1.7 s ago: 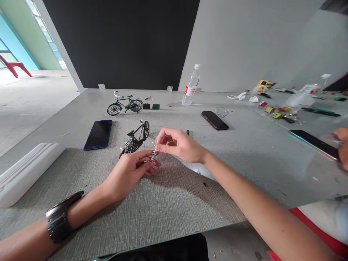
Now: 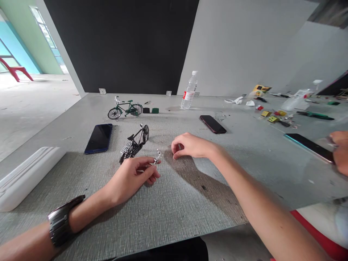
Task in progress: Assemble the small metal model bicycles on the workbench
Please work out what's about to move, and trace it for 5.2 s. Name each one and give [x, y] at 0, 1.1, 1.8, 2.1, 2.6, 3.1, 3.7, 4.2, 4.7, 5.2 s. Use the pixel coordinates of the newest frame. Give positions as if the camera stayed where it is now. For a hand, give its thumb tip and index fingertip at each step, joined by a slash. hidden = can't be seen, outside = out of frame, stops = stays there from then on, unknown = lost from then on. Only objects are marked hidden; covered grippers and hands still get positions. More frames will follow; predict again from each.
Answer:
silver miniature handlebar: [158, 158] [159, 162] [161, 161] [160, 162] [159, 159] [153, 151] [154, 152] [151, 154] [147, 159] [153, 168]
tiny black handlebar grip: [174, 154] [158, 153] [162, 155] [162, 155] [160, 153] [156, 143] [158, 145] [158, 151] [155, 168] [158, 177]
left hand: [158, 167]/[161, 171] [157, 171]/[158, 180] [156, 165]/[154, 178] [155, 164]/[151, 180] [153, 158]/[149, 174] [147, 151]/[146, 168] [146, 153]/[148, 167] [147, 152]/[148, 163] [150, 154]/[150, 163] [155, 158]/[154, 172]
right hand: [173, 159]/[176, 156] [161, 153]/[157, 155] [166, 154]/[161, 155] [165, 155]/[161, 155] [162, 154]/[159, 152] [158, 155]/[152, 141] [155, 152]/[153, 144] [156, 157]/[157, 150] [168, 152]/[166, 148] [178, 154]/[183, 154]

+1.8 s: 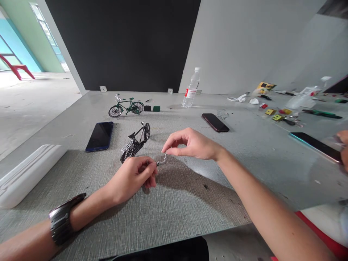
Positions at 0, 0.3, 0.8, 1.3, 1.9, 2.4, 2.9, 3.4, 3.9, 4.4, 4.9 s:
silver miniature handlebar: [163, 159] [162, 160] [160, 157] [154, 150] [155, 151] [153, 152] [148, 157] [154, 166] [150, 162] stops
tiny black handlebar grip: [164, 153] [163, 153] [162, 151] [158, 141] [159, 143] [160, 149] [157, 166] [160, 176] [151, 175] [151, 177] [148, 177]
tiny black handlebar grip: hidden hidden hidden hidden hidden hidden [183, 151] [181, 151] [160, 155] [159, 155] [161, 158]
left hand: [158, 164]/[156, 177] [156, 163]/[153, 178] [155, 156]/[151, 173] [148, 149]/[148, 167] [148, 151]/[149, 165] [148, 150]/[150, 162] [151, 152]/[152, 161] [157, 157]/[156, 171] [155, 154]/[154, 165] [156, 156]/[152, 168] [154, 157]/[154, 167]
right hand: [168, 153]/[163, 153] [167, 153]/[162, 154] [164, 153]/[160, 150] [160, 154]/[154, 139] [157, 150]/[155, 142] [157, 156]/[159, 148] [170, 150]/[168, 146] [180, 152]/[184, 153] [160, 161]/[157, 153] [160, 158]/[157, 153] [159, 163]/[153, 154]

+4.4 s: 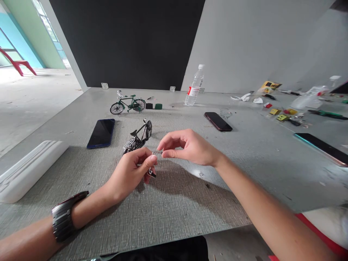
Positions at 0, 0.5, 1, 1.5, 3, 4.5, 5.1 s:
silver miniature handlebar: [152, 161] [153, 161] [156, 160] [156, 158] [155, 158] [157, 150] [154, 151]
tiny black handlebar grip: [153, 175] [150, 175] [152, 174] [152, 172] hidden [153, 139] [148, 145]
left hand: [158, 155]/[154, 166] [156, 155]/[156, 165] [159, 155]/[158, 167] [159, 152]/[156, 165] [155, 150]/[152, 169] [157, 152]/[161, 174] [162, 160]/[154, 181]
right hand: [163, 157]/[160, 151] [162, 161]/[155, 153] [160, 162]/[157, 156] [158, 158]/[159, 155] [156, 164]/[167, 165] [156, 154]/[156, 149] [157, 158]/[155, 152]

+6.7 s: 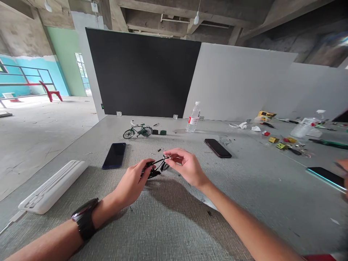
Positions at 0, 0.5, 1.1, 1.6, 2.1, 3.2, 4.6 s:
left hand: [151, 167]/[155, 162] [152, 168]/[156, 163] [152, 169]/[156, 163] [152, 168]/[157, 163] [152, 167]/[156, 163] [148, 160]/[151, 161] [146, 156]/[148, 160]
right hand: [167, 160]/[164, 154] [166, 162]/[163, 154] [166, 164]/[163, 156] [165, 164]/[162, 154] [166, 165]/[161, 155] [163, 170]/[159, 154] [166, 160]/[163, 149]

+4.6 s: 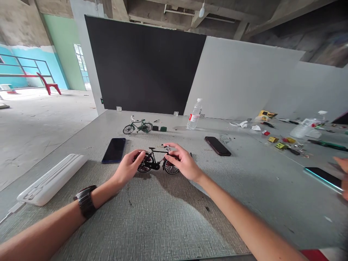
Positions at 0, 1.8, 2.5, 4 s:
black model bicycle: [157, 162] [150, 166] [163, 150] [158, 154]
silver miniature handlebar: [167, 149] [165, 150] [180, 137] [170, 145]
left hand: [146, 151]/[148, 156] [152, 170]/[151, 167] [137, 144]/[143, 153] [150, 161]/[147, 170]
right hand: [166, 156]/[164, 145] [164, 160]/[159, 149] [179, 145]/[176, 136] [169, 155]/[168, 143]

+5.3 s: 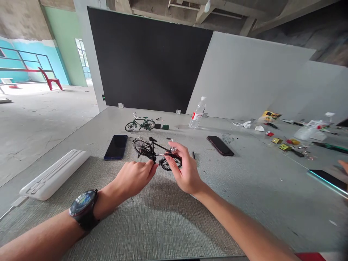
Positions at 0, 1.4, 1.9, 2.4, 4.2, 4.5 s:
black model bicycle: [157, 153] [172, 134] [173, 135] [176, 135] stops
silver miniature handlebar: [172, 145] [180, 128] stops
small black model basket: [158, 126] [158, 126] [158, 126] [158, 126] [164, 112] [166, 123]
left hand: [156, 165]/[149, 172] [164, 185]/[156, 184] [165, 183]/[156, 183] [164, 183]/[156, 182] [165, 110]/[162, 109] [164, 125]/[164, 124]
right hand: [169, 158]/[169, 144] [179, 132]/[179, 129] [181, 135]/[184, 124] [187, 139]/[186, 137] [190, 157]/[192, 155] [190, 156]/[193, 154]

